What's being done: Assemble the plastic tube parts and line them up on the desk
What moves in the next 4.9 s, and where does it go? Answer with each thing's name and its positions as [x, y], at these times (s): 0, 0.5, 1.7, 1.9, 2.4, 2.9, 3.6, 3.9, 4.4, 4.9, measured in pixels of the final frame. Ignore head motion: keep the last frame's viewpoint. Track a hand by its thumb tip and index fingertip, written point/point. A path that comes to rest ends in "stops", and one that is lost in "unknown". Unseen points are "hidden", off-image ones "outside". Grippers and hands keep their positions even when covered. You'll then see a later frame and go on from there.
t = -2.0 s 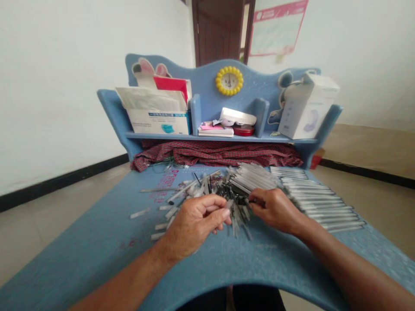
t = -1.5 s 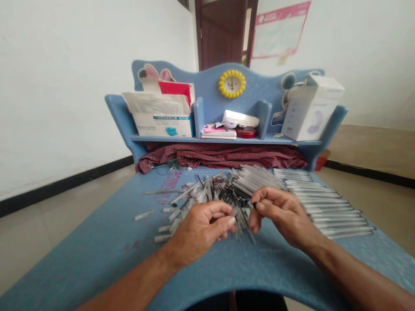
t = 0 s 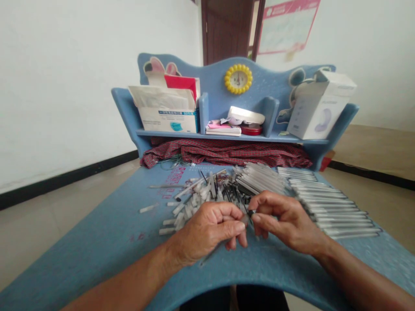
translucent pen tube: [217, 246] [237, 228] [234, 230] [234, 231] [235, 228] [236, 228] [235, 228] [234, 226] [237, 219] [236, 216]
small black end plug: [250, 213] [251, 221] [248, 228] hidden hidden hidden hidden hidden hidden hidden
left hand: [247, 228]/[246, 233] [245, 233]/[245, 239] [241, 242]/[240, 243] [242, 241]/[241, 243] [241, 235]/[240, 236] [241, 235]/[240, 238] [241, 236]/[239, 236] [241, 234]/[238, 234] [234, 229]/[234, 233] [232, 225]/[229, 231]
right hand: [253, 220]/[251, 216] [255, 228]/[250, 226] [251, 235]/[250, 237] [249, 233]/[253, 241] [249, 224]/[256, 236] [248, 222]/[254, 235] [244, 224]/[253, 236] [244, 217]/[255, 233] [248, 207]/[259, 224] [248, 204]/[253, 214]

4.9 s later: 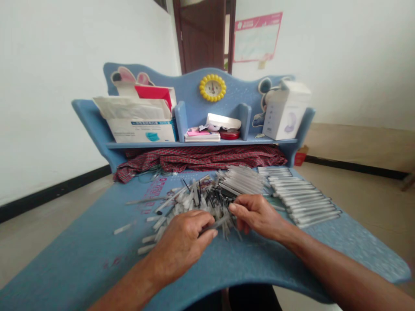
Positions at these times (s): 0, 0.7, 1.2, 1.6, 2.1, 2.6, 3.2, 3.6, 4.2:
translucent pen tube: [218, 223] [275, 191] [290, 186] [260, 218] [264, 231] [257, 228] [251, 220] [248, 224] [261, 218]
left hand: [214, 233]/[212, 239] [211, 216]/[208, 208] [214, 222]/[214, 219] [214, 227]/[217, 229] [213, 228]/[217, 228] [216, 227]/[220, 223] [215, 227]/[220, 219] [213, 218]/[215, 208] [221, 231]/[223, 232]
right hand: [228, 209]/[234, 218] [290, 189]/[291, 195] [308, 187]/[306, 190] [281, 222]/[286, 230] [283, 242]/[291, 252] [274, 238]/[279, 249] [267, 233]/[270, 240] [266, 241]/[264, 245] [279, 233]/[277, 238]

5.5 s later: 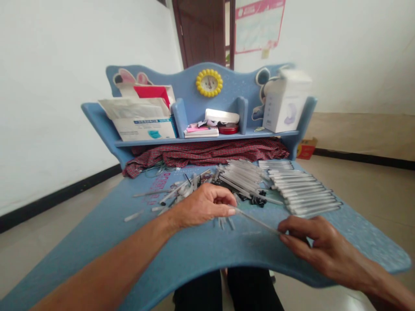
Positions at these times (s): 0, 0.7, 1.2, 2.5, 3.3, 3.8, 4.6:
translucent pen tube: [257, 221] [218, 226] [222, 228] [286, 177] hidden hidden hidden
left hand: [235, 214]/[236, 213] [201, 213]/[201, 212] [207, 213]/[205, 216] [221, 219]/[223, 217] [215, 215]/[218, 214] [213, 213]/[216, 211] [198, 193]/[198, 196]
right hand: [282, 238]/[282, 245] [239, 245]/[237, 245] [240, 244]/[243, 252] [304, 175]/[299, 177] [264, 188]/[267, 190] [256, 189]/[259, 193] [253, 197]/[256, 203]

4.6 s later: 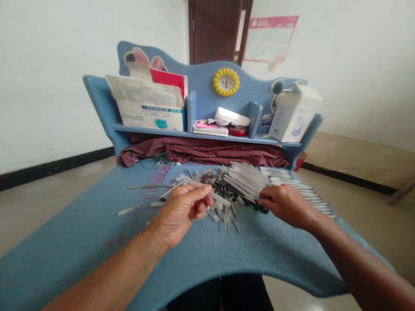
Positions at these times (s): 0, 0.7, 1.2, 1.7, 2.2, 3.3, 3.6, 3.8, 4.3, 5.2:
translucent pen tube: [206, 190] [209, 192] [207, 191] [200, 188] [192, 184] [198, 189] [206, 191] [206, 186] [210, 189] [210, 194]
thin black ink refill: hidden hidden hidden [241, 197] [236, 207] [231, 204] [222, 201] hidden hidden hidden
left hand: [213, 191]/[212, 194] [214, 192]/[212, 195] [213, 190]/[211, 196] [207, 185]/[203, 191] [199, 179]/[195, 186] [204, 185]/[202, 192] [210, 187]/[211, 193] [204, 184]/[207, 188] [207, 186]/[211, 190] [211, 187]/[213, 194]
right hand: [262, 201]/[263, 207] [264, 209]/[264, 211] [255, 203]/[257, 204] [260, 207]/[261, 214] [265, 224]/[268, 236] [258, 220]/[264, 231] [234, 201]/[238, 204] [262, 196]/[266, 203] [268, 214]/[268, 215] [239, 218]/[235, 220]

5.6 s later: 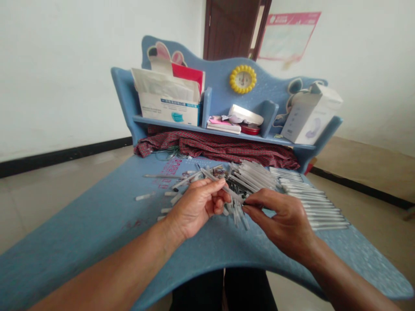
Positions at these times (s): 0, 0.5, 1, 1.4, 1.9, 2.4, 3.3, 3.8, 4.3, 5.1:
translucent pen tube: [224, 187] [225, 188] [225, 186] [224, 186] [225, 188] [224, 189] [226, 191] [225, 190] [228, 187] [259, 210]
left hand: [226, 183]/[228, 188] [229, 185]/[227, 191] [226, 183]/[226, 188] [226, 183]/[225, 188] [227, 184]/[226, 190] [230, 186]/[228, 194] [230, 186]/[228, 193] [231, 185]/[229, 193] [233, 196]/[231, 199] [228, 210]/[226, 216]
right hand: [248, 208]/[245, 210] [248, 205]/[246, 197] [247, 206]/[246, 209] [246, 206]/[246, 213] [246, 209]/[247, 218] [244, 210]/[245, 220] [243, 209]/[244, 216] [245, 207]/[244, 226] [246, 204]/[251, 217] [280, 228]/[285, 239]

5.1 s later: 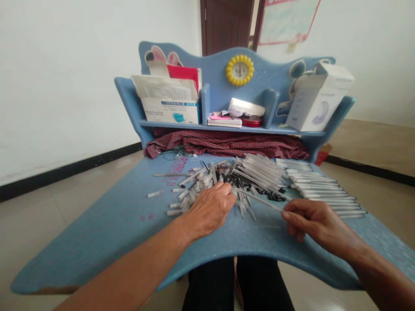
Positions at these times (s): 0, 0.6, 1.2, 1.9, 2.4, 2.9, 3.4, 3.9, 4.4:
translucent pen tube: [261, 201] [253, 206] [242, 206] [241, 205] [248, 198] [314, 180] [307, 181] hidden hidden
left hand: [231, 202]/[230, 208] [226, 177]/[225, 172] [227, 183]/[223, 185] [228, 185]/[224, 187] [239, 187]/[237, 191] [243, 195]/[243, 195] [238, 191]/[238, 191] [235, 189]/[235, 191] [233, 189]/[234, 192]
right hand: [282, 217]/[288, 228] [275, 226]/[280, 242] [265, 231]/[262, 230] [261, 225]/[256, 227] [263, 211]/[263, 216] [334, 181]/[328, 182] [325, 183]/[319, 181] [266, 202]/[266, 204] [266, 188]/[268, 186]

